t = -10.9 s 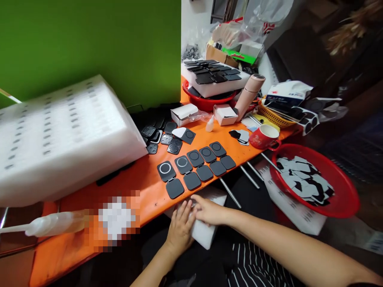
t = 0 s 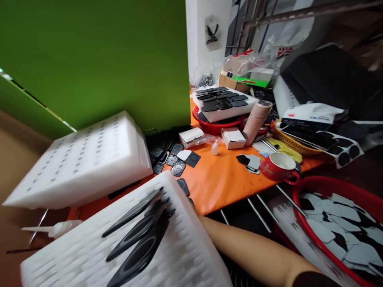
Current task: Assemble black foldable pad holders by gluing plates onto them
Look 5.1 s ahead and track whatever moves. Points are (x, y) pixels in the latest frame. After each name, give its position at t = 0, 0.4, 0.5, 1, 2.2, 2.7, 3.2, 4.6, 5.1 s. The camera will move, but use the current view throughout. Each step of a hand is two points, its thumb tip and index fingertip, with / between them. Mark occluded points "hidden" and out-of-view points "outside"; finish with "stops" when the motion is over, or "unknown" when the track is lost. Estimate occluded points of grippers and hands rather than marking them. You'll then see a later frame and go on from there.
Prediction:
white slotted foam tray: hidden hidden hidden (156, 249) (156, 245) (156, 245) (156, 245) (156, 245) (149, 241)
black foldable pad holder: hidden (180, 185) (190, 182) (198, 170) (186, 183) (188, 188) stops
black foldable pad holder: (185, 191) (185, 191) (185, 191) (185, 191) (185, 191) (221, 181) (219, 184) outside outside

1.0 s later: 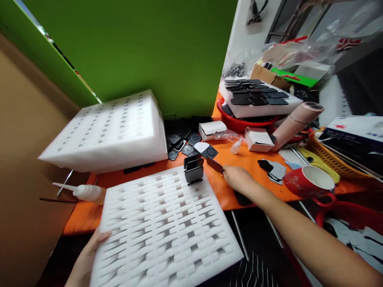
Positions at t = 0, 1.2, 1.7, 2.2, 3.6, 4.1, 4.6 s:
white slotted foam tray: (163, 230) (169, 229) (169, 229) (169, 229) (169, 229) (163, 224) (281, 265)
black foldable pad holder: (214, 165) (205, 177) (203, 182) stops
black foldable pad holder: (242, 197) (242, 197) (234, 182) (237, 186) hidden hidden hidden
left hand: (115, 230)/(119, 215) (183, 195)/(203, 175) (182, 195)/(200, 175) (173, 200)/(183, 184) (154, 210)/(154, 184) (101, 234)/(94, 212) (201, 233)/(191, 196)
right hand: (225, 173)/(222, 174) (206, 180)/(203, 182) (234, 192)/(238, 179) (229, 192)/(224, 190) (221, 189)/(217, 182) (222, 201)/(212, 198) outside/(364, 285)

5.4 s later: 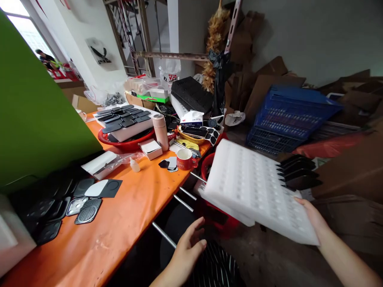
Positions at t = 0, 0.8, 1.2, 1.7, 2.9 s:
white slotted foam tray: (260, 190) (243, 170) (245, 173) (239, 172) (233, 173)
left hand: (207, 242)/(204, 219) (196, 252)/(196, 234) (194, 251)/(194, 234) (188, 246)/(188, 231) (119, 237)/(123, 227)
right hand: (291, 200)/(284, 198) (249, 185)/(260, 192) (260, 193)/(261, 189) (246, 190)/(255, 191) (196, 171)/(200, 167)

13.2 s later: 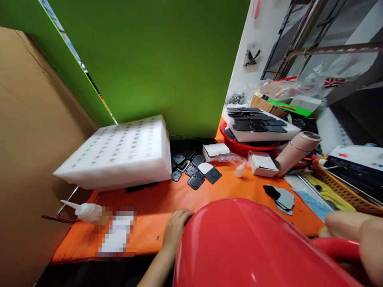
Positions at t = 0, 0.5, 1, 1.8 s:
red mug with white interior: hidden hidden (264, 264) (324, 218)

